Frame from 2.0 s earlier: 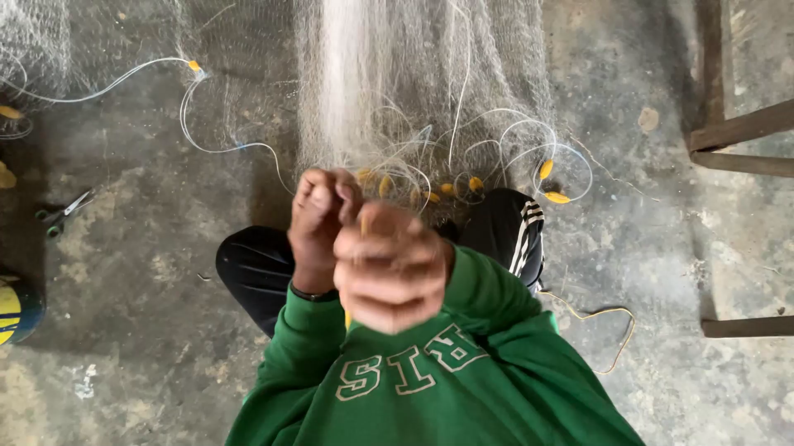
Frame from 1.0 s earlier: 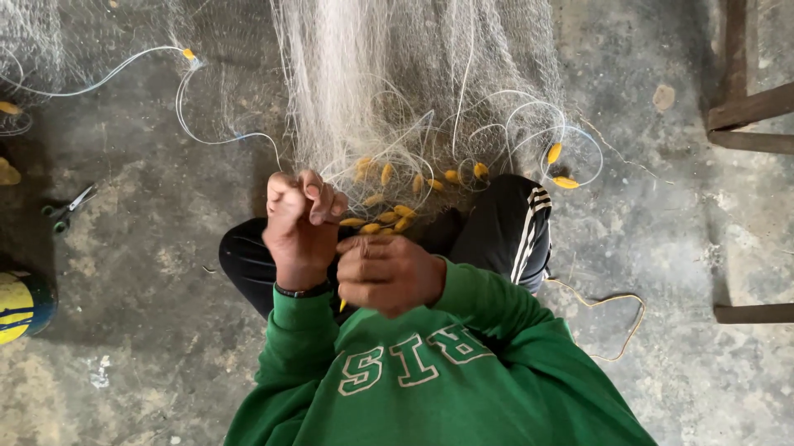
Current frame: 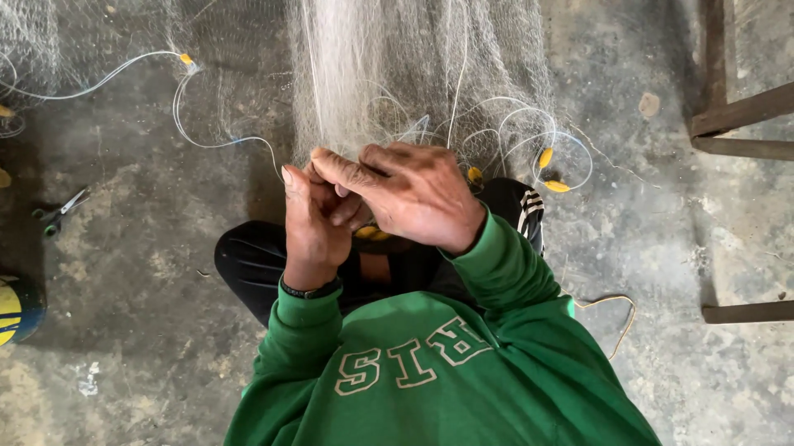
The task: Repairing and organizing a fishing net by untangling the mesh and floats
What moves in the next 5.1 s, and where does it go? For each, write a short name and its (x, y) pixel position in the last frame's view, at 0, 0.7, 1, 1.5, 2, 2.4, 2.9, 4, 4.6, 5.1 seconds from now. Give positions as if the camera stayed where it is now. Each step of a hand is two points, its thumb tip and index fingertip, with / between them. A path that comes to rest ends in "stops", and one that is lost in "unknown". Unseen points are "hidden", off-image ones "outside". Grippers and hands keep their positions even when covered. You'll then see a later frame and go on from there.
yellow netting needle: hidden (353, 174) (484, 210) (412, 208) (348, 219) (362, 211) (364, 220) (368, 229) (413, 203) (324, 141)
white fishing net with yellow floats: (372, 93) (374, 88) (375, 93) (374, 100) (375, 105) (380, 108) (380, 89) (381, 94) (371, 90) (365, 80)
left hand: (284, 171)/(335, 181) (308, 151)/(349, 185) (306, 175)/(319, 185) (247, 190)/(263, 184) (236, 204)/(256, 193) (224, 206)/(244, 193) (245, 188)/(252, 179) (275, 183)/(265, 186) (308, 181)/(275, 186) (323, 185)/(286, 189)
right hand: (358, 176)/(311, 155) (331, 175)/(332, 193) (480, 209)/(478, 217) (417, 211)/(396, 221) (349, 224)/(341, 218) (363, 211)/(359, 209) (367, 226)/(361, 215) (365, 233)/(359, 229) (403, 207)/(387, 198) (331, 147)/(309, 118)

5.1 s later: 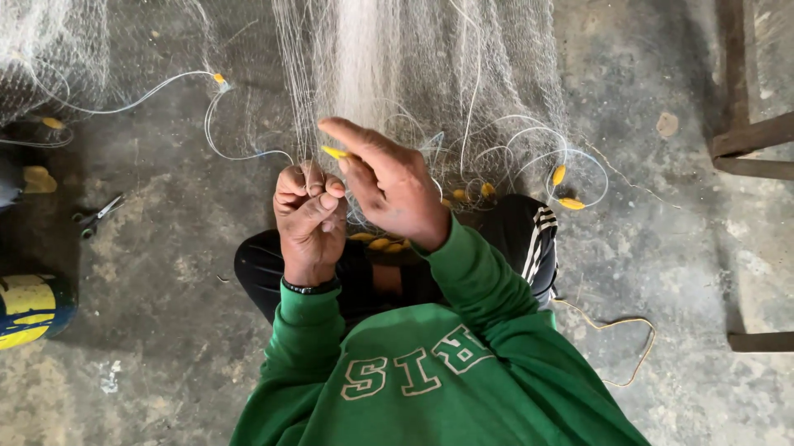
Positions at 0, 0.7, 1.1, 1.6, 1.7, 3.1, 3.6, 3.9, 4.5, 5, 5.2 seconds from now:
yellow netting needle: (337, 154) (408, 233) (382, 222) (347, 228) (360, 210) (363, 244) (366, 204) (381, 209) (377, 219) (380, 231) (400, 239)
white fishing net with yellow floats: (378, 99) (379, 105) (387, 108) (397, 107) (392, 111) (393, 109) (396, 105) (399, 107) (406, 109) (396, 112) (394, 113)
left hand: (336, 196)/(302, 198) (329, 197)/(296, 201) (305, 207)/(283, 206) (330, 199)/(297, 192) (328, 198)/(297, 192) (350, 191)/(324, 188) (327, 197)/(302, 193) (311, 189)/(284, 183) (317, 198)/(287, 189) (310, 181)/(284, 179) (310, 177)/(288, 177)
right hand: (344, 159)/(324, 132) (400, 233)/(400, 250) (391, 225)/(380, 212) (354, 233)/(340, 221) (358, 218)/(355, 200) (355, 258)/(348, 264) (366, 209)/(369, 205) (384, 216)/(381, 212) (379, 220)/(375, 220) (381, 235)/(376, 230) (399, 244)/(388, 236)

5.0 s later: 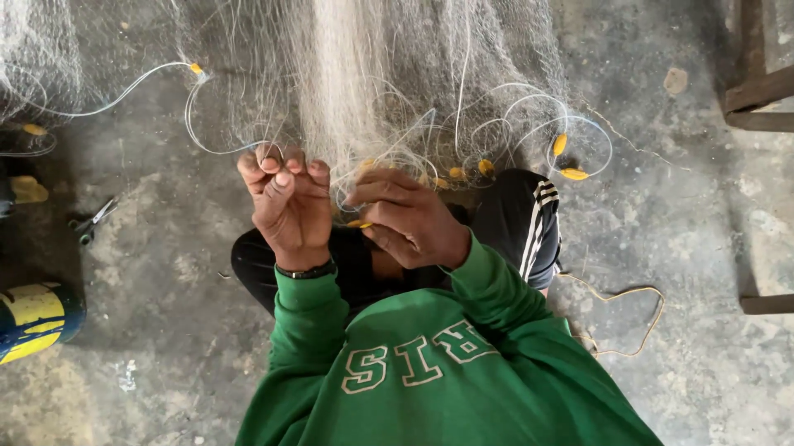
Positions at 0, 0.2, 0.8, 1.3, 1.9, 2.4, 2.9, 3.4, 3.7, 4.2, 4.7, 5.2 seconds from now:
yellow netting needle: (366, 225) (387, 233) (439, 280) (404, 217) (366, 243) (361, 247) (361, 248) (363, 258) (385, 308) (354, 273) (341, 180) (325, 203)
white fishing net with yellow floats: (375, 93) (373, 94) (360, 97) (358, 98) (361, 99) (352, 101) (352, 102) (354, 101) (360, 100) (363, 93) stops
left hand: (289, 177)/(261, 177) (289, 171)/(266, 174) (292, 177)/(267, 180) (290, 187)/(267, 192) (287, 195)/(265, 205) (288, 195)/(267, 206) (290, 198)/(266, 207) (284, 205)/(270, 199) (289, 209)/(270, 203) (299, 199)/(292, 202) (296, 187)/(283, 187) (315, 182)/(307, 185)
right hand: (366, 231)/(362, 225) (385, 240)/(374, 231) (445, 302)/(438, 303) (404, 223)/(395, 209) (363, 244)/(348, 223) (360, 245)/(343, 229) (363, 245)/(337, 234) (365, 249)/(336, 243) (362, 321)/(353, 295) (358, 286)/(337, 257) (353, 183)/(354, 189) (337, 208)/(328, 200)

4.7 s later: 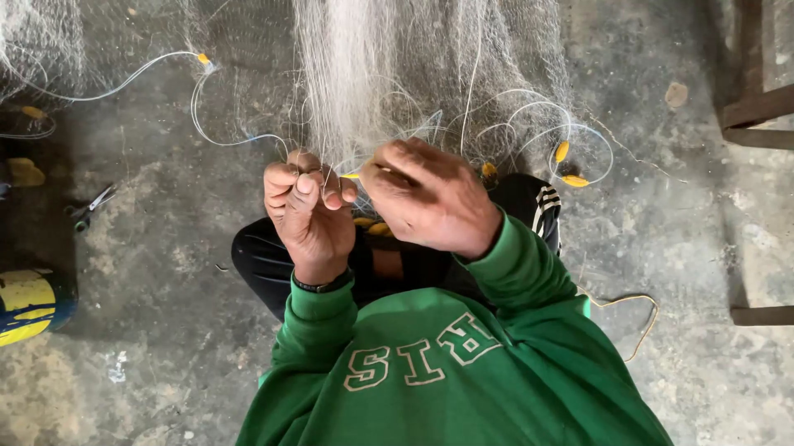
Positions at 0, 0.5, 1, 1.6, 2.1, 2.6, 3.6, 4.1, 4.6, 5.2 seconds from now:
yellow netting needle: (359, 175) (342, 196) (358, 387) (356, 340) (381, 223) (409, 188) (353, 172) (335, 192) (339, 330) (349, 349)
left hand: (309, 180)/(296, 180) (328, 176)/(319, 179) (310, 164)/(307, 165) (319, 193)/(292, 173) (351, 192)/(310, 178) (336, 210)/(296, 173) (313, 177)/(316, 185) (328, 175)/(331, 185) (312, 171)/(312, 178) (293, 185)/(300, 171)
right hand: (370, 178)/(371, 184) (354, 201)/(345, 193) (356, 408)/(354, 405) (361, 350)/(333, 344) (375, 235)/(386, 218) (390, 212)/(363, 197) (366, 173)/(360, 172) (348, 196)/(338, 183) (332, 367)/(331, 350) (368, 347)/(347, 356)

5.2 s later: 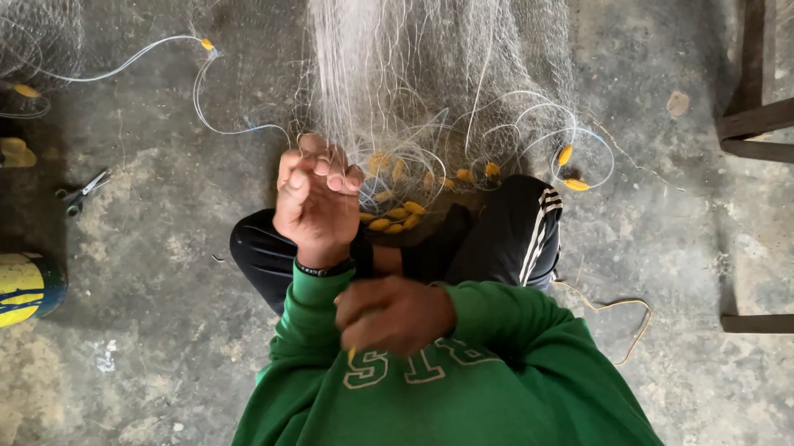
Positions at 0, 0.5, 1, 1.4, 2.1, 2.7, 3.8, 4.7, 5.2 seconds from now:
yellow netting needle: (352, 347) (401, 214) (398, 218) (380, 237) (385, 234) (382, 228) (393, 215) (414, 187) (405, 203)
left hand: (299, 178)/(307, 165) (256, 185)/(275, 159) (289, 186)/(267, 160) (331, 159)/(302, 148) (282, 179)/(270, 164) (273, 196)/(267, 177) (267, 192)/(272, 175) (275, 181)/(270, 177) (319, 193)/(302, 164)
right hand: (372, 346)/(349, 354) (400, 223)/(395, 216) (395, 222)/(383, 216) (375, 243)/(361, 237) (379, 247)/(370, 241) (379, 238)/(370, 235) (394, 224)/(389, 215) (419, 176)/(409, 176) (404, 201)/(394, 199)

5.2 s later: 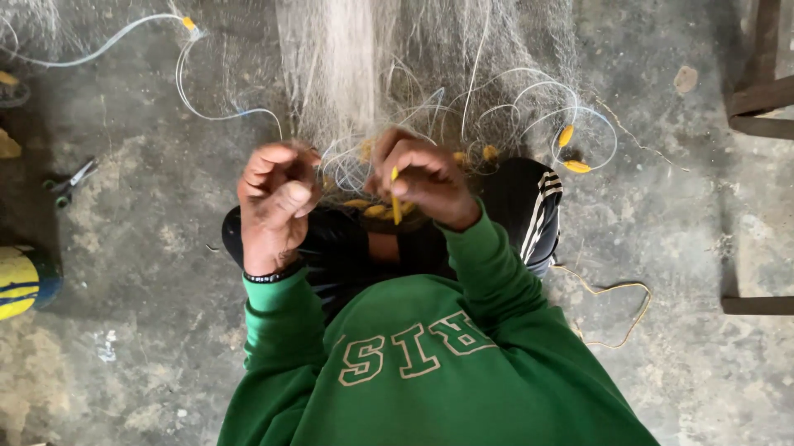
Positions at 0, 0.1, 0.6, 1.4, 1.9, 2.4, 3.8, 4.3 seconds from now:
yellow netting needle: (396, 196) (389, 203) (376, 207) (418, 219) (293, 374) (305, 358) (284, 315) (228, 398)
white fishing net with yellow floats: (372, 77) (376, 75) (365, 79) (381, 67) (393, 71) (387, 70) (390, 74) (400, 86)
left hand: (306, 186)/(288, 156) (305, 187)/(292, 168) (246, 201)/(236, 179) (294, 185)/(286, 170) (321, 184)/(317, 151) (310, 174)/(293, 168) (316, 176)/(301, 167) (320, 177)/(306, 168)
right hand: (394, 195)/(385, 192) (387, 201)/(378, 202) (377, 204)/(368, 203) (414, 231)/(415, 219) (296, 365)/(296, 362) (315, 358)/(292, 360) (268, 339)/(266, 330) (222, 396)/(221, 379)

